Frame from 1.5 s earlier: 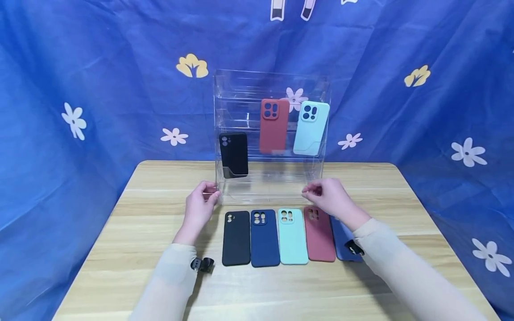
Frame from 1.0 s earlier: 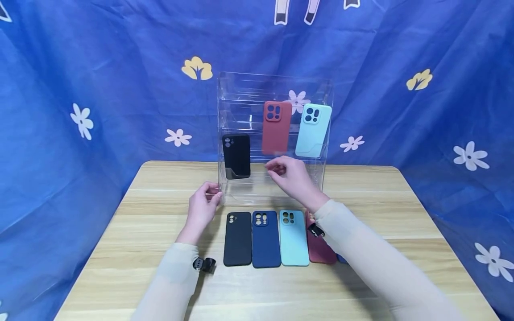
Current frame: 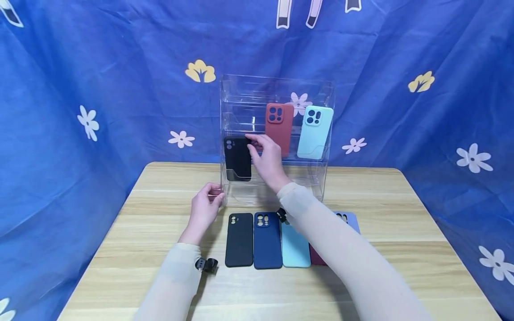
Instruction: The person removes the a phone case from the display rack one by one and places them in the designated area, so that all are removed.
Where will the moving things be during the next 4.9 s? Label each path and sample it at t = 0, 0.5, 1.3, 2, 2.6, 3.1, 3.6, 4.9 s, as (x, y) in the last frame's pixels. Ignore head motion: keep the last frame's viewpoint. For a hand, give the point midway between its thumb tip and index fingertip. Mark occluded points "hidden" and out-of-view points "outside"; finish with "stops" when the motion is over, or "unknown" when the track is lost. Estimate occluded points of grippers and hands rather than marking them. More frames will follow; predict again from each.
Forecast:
black phone case: (238, 159) (239, 159) (251, 154) (265, 170) (291, 177) (312, 181) (334, 187) (379, 232)
right hand: (233, 138) (236, 141) (252, 141) (267, 154) (297, 162) (321, 168) (344, 174) (375, 207)

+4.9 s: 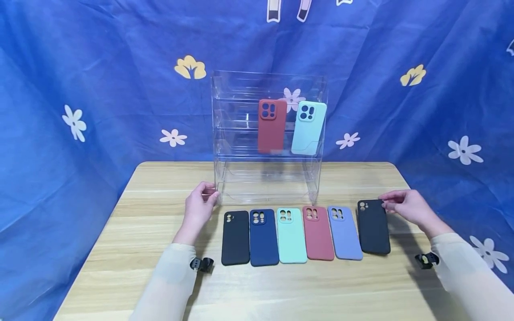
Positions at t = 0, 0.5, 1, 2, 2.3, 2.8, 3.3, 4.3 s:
right hand: (370, 202) (361, 209) (361, 213) (319, 153) (314, 129) (312, 106) stops

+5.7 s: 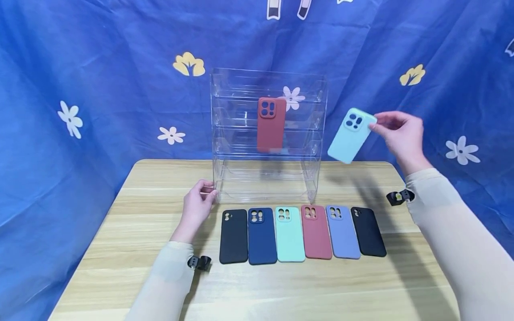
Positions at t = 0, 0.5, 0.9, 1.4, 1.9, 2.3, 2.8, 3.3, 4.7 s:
mint green phone case: (352, 136) (337, 176) (332, 179) (333, 185) stops
right hand: (360, 120) (336, 157) (326, 160) (325, 168) (324, 171) (330, 168) (331, 148) (327, 121) (269, 102)

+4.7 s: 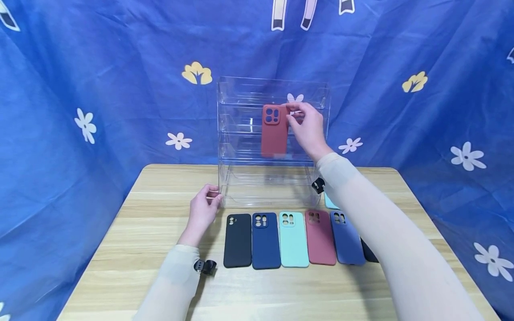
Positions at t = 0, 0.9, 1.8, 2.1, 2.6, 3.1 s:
red phone case: (275, 131) (281, 130) (352, 117) (368, 145) (363, 189) (359, 196)
right hand: (273, 109) (280, 110) (361, 94) (372, 122) (360, 166) (352, 176)

